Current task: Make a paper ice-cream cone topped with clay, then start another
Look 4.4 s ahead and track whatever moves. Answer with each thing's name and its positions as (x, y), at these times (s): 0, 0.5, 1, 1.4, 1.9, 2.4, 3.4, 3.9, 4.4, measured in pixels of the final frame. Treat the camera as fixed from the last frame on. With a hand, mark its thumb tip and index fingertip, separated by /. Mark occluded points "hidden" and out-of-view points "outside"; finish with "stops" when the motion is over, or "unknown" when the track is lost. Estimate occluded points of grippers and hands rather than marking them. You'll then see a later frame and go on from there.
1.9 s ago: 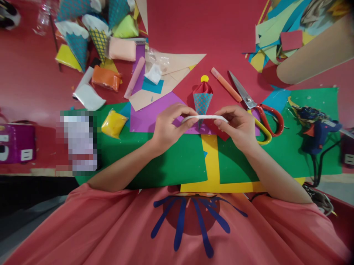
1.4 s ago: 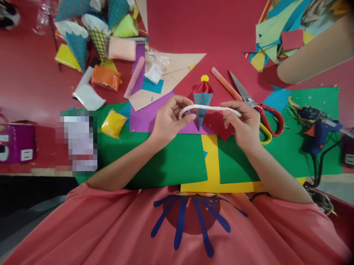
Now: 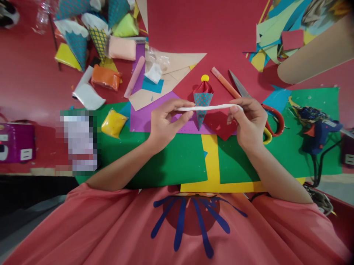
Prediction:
white clay strip: (207, 108) (209, 114) (204, 102) (202, 108) (203, 115) (203, 119) (199, 110) (214, 127) (210, 119)
left hand: (196, 112)/(193, 108) (191, 106)/(187, 111) (183, 99)/(181, 98) (182, 98)/(178, 97) (183, 102)/(181, 100) (190, 107)/(188, 104) (179, 99)/(179, 98) (206, 125)/(205, 124) (201, 123)/(199, 118)
right hand: (231, 106)/(229, 105) (235, 104)/(227, 107) (231, 107)/(226, 101) (228, 112)/(226, 102) (229, 107)/(226, 112) (233, 105)/(227, 105) (220, 112)/(219, 103) (237, 117)/(230, 117) (202, 123)/(198, 120)

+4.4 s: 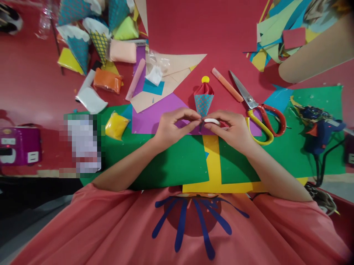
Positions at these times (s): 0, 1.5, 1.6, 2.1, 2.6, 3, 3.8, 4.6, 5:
white clay strip: (210, 121) (210, 120) (210, 120) (208, 123) (205, 121) (201, 119) (199, 121) (201, 119) (199, 117)
blue paper ice-cream cone with red top and yellow ball: (204, 101) (199, 117) (199, 117) (198, 119) stops
left hand: (202, 124)/(199, 119) (202, 126)/(198, 100) (203, 126)/(199, 100) (204, 126)/(200, 101) (194, 116)/(195, 101) (193, 109)/(200, 101) (193, 106)/(203, 111) (191, 99)/(209, 117) (189, 98)/(203, 115)
right hand: (203, 124)/(199, 121) (207, 121)/(211, 129) (206, 120)/(211, 129) (203, 124)/(206, 132) (204, 126)/(208, 122) (206, 122)/(211, 120) stops

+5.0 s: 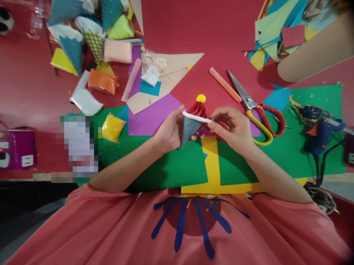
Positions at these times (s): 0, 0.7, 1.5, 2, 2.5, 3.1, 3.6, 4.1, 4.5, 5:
white clay strip: (197, 119) (196, 121) (199, 117) (200, 110) (202, 114) (199, 119) (196, 126) (199, 117) (200, 111) (199, 111)
blue paper ice-cream cone with red top and yellow ball: (193, 121) (194, 123) (198, 118) (197, 115) (199, 118) (193, 119) (194, 122) (195, 118) stops
left hand: (187, 98)/(201, 116) (187, 98)/(202, 119) (206, 130)/(202, 120) (205, 127)/(198, 129) (198, 116)/(203, 126) (202, 132)/(202, 132) (201, 137)/(198, 136) (201, 128)/(197, 131) (201, 121)/(196, 131) (199, 122)/(203, 128)
right hand: (207, 123)/(210, 119) (205, 124)/(211, 120) (209, 119)/(215, 120) (211, 117)/(215, 116) (210, 120)/(218, 118) (210, 131)/(212, 128) (209, 132)/(209, 129) (209, 129)/(208, 126) (213, 122)/(214, 120) (211, 118)/(215, 118)

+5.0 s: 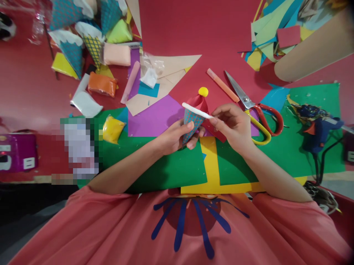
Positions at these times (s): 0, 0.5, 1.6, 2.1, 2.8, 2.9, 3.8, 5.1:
white clay strip: (196, 111) (196, 120) (197, 123) (196, 124) (194, 137) (194, 138) (195, 143) (201, 123)
blue paper ice-cream cone with red top and yellow ball: (194, 117) (196, 122) (196, 120) (196, 120) (195, 125) (195, 125) (197, 129) (199, 125)
left hand: (196, 122)/(201, 128) (194, 128)/(204, 137) (196, 134)/(199, 128) (195, 135)/(199, 130) (199, 141)/(198, 131) (200, 142)/(198, 129) (201, 145)/(201, 131) (198, 136)/(208, 137)
right hand: (208, 118)/(212, 118) (206, 128)/(205, 103) (202, 130)/(213, 120) (208, 123)/(214, 123) (209, 132)/(211, 126) (208, 133)/(212, 126) (208, 132)/(212, 130) (206, 128)/(206, 121)

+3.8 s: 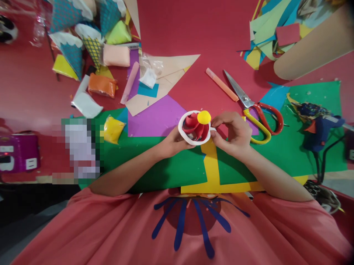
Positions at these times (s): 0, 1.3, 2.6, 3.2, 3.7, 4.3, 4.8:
white clay strip: (194, 142) (200, 123) (200, 128) (199, 130) (200, 128) stops
small white clay bit: hidden hidden hidden hidden (211, 125) (209, 122) (210, 114)
left hand: (200, 145)/(200, 130) (197, 136)/(207, 137) (201, 131)/(200, 128) (199, 131)/(201, 127) (198, 129)/(197, 129) (199, 130)/(198, 129) (195, 129)/(196, 128)
right hand: (208, 131)/(211, 129) (205, 128)/(205, 121) (203, 130)/(202, 131) (200, 132)/(201, 132) (205, 125)/(206, 127) (211, 118)/(211, 120) (207, 124)/(198, 109)

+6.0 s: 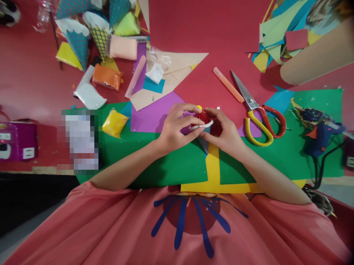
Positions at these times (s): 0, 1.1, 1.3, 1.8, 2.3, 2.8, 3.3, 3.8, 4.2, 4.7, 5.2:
white clay strip: (206, 126) (208, 129) (207, 125) (207, 125) (206, 127) (205, 130) (204, 131) (205, 132) (206, 129) (208, 120) (208, 117)
blue paper ice-cream cone with red top and yellow ball: (204, 128) (205, 126) (205, 124) (204, 126) (204, 129) (203, 130) (202, 128) (202, 128) (203, 126) (206, 118) (206, 118)
left hand: (202, 127)/(202, 124) (203, 133)/(201, 126) (200, 129)/(206, 121) (201, 128)/(205, 122) (203, 129)/(209, 121) (204, 134)/(207, 125) (202, 134)/(203, 130) (201, 133)/(198, 132) (199, 130)/(196, 130) (201, 125)/(201, 122) (201, 130)/(199, 125)
right hand: (198, 133)/(199, 111) (197, 141)/(199, 115) (198, 137)/(201, 115) (199, 137)/(199, 116) (208, 126)/(198, 119) (204, 130)/(197, 121) (203, 130)/(199, 114) (205, 133)/(201, 115) (203, 136)/(200, 111) (199, 131)/(205, 107) (203, 129)/(207, 104)

